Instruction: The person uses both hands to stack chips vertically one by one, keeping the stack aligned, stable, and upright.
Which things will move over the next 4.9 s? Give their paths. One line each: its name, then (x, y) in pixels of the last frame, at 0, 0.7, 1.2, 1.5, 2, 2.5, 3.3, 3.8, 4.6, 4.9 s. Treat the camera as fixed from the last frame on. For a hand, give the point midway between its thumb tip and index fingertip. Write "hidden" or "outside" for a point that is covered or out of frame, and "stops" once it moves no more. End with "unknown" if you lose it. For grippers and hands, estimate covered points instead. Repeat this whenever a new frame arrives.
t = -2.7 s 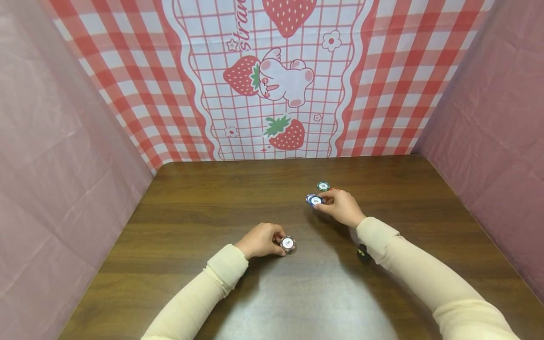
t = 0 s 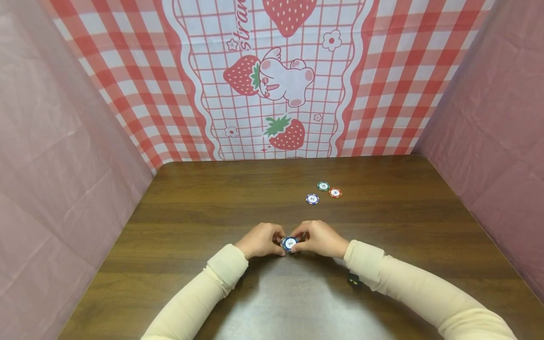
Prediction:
right hand: (295, 245) (294, 245) (292, 244) (292, 244) (292, 242) (300, 218) (331, 190) (338, 190) stops

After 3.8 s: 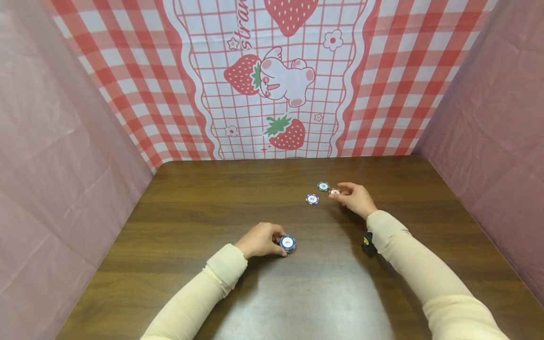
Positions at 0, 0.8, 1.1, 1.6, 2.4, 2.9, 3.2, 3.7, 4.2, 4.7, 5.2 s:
red poker chip: (335, 193) (335, 193) (335, 193) (335, 193) (335, 193) (334, 194) (334, 195) (334, 193) (327, 191) (320, 193) (308, 205)
right hand: (339, 190) (339, 194) (338, 193) (337, 193) (338, 192) (338, 193) (338, 194) (338, 192) (332, 191) (325, 193) (314, 205)

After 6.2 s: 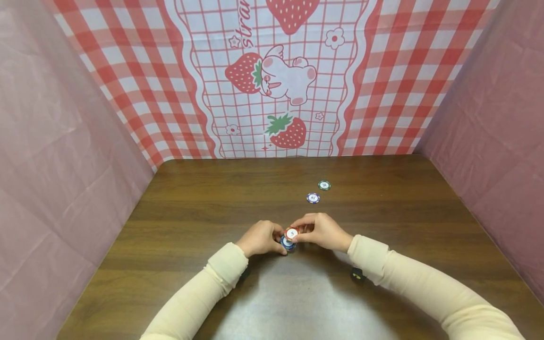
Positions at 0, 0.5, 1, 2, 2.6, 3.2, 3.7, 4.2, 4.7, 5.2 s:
right hand: (296, 234) (293, 240) (293, 242) (291, 242) (295, 228) (305, 204) (318, 192) (321, 193) (318, 196) (317, 197)

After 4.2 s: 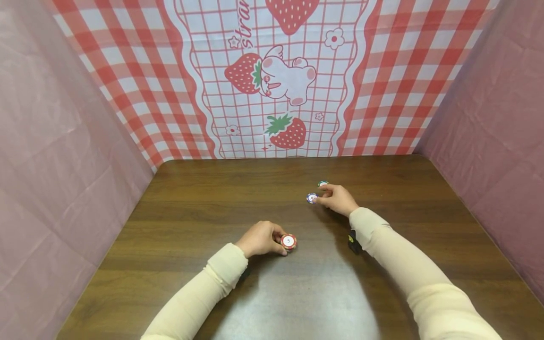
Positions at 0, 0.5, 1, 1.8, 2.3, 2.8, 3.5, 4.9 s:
purple poker chip: (312, 198) (312, 198) (312, 198) (312, 199) (313, 199) (314, 198) (313, 195) (293, 226)
right hand: (321, 194) (318, 196) (317, 197) (316, 197) (317, 199) (319, 198) (318, 195) (298, 227)

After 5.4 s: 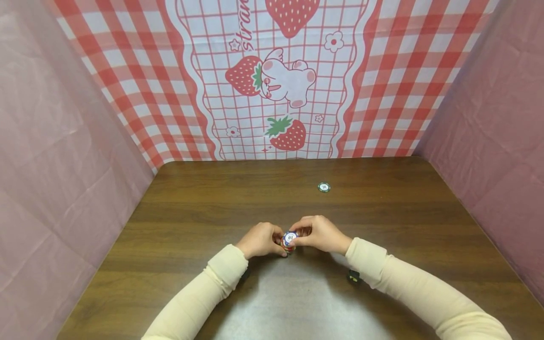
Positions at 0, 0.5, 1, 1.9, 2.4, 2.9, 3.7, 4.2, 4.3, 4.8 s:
right hand: (295, 238) (294, 243) (293, 243) (291, 243) (291, 240) (298, 218) (319, 188) (327, 184) stops

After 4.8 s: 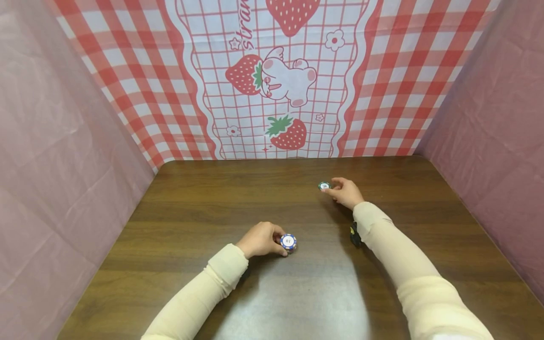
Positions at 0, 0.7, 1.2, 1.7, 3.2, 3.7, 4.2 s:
green poker chip: (325, 186) (325, 186) (325, 186) (324, 188) (321, 187) (318, 184) (314, 189)
right hand: (331, 185) (329, 184) (328, 186) (327, 186) (326, 187) (323, 185) (318, 189)

